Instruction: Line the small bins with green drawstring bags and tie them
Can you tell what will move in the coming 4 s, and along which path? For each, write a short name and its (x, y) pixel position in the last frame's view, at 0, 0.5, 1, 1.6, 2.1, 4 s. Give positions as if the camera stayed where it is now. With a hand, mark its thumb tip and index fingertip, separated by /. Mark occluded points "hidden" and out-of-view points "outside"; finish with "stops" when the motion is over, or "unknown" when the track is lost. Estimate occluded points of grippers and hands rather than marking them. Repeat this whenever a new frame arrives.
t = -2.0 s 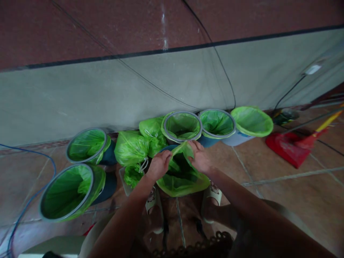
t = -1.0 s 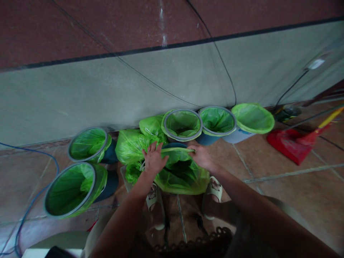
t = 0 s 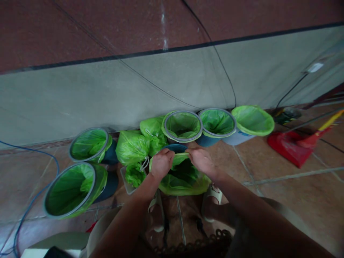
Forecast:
left hand: (173, 155)/(174, 157) (162, 153)/(163, 153) (161, 151)/(163, 149) (166, 156)/(168, 155) (157, 151)/(159, 151) (162, 155)/(165, 154)
right hand: (188, 155)/(186, 156) (196, 149)/(192, 152) unknown

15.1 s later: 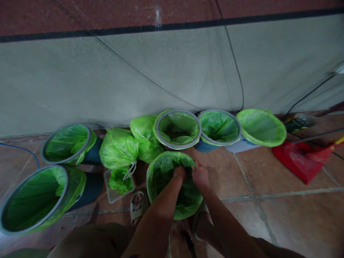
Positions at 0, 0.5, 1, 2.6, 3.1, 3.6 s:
grey bin rim ring: (178, 129) (178, 129) (178, 129) (173, 169) (173, 176) (176, 179)
right hand: (193, 167)/(193, 163) (198, 156)/(197, 156) unknown

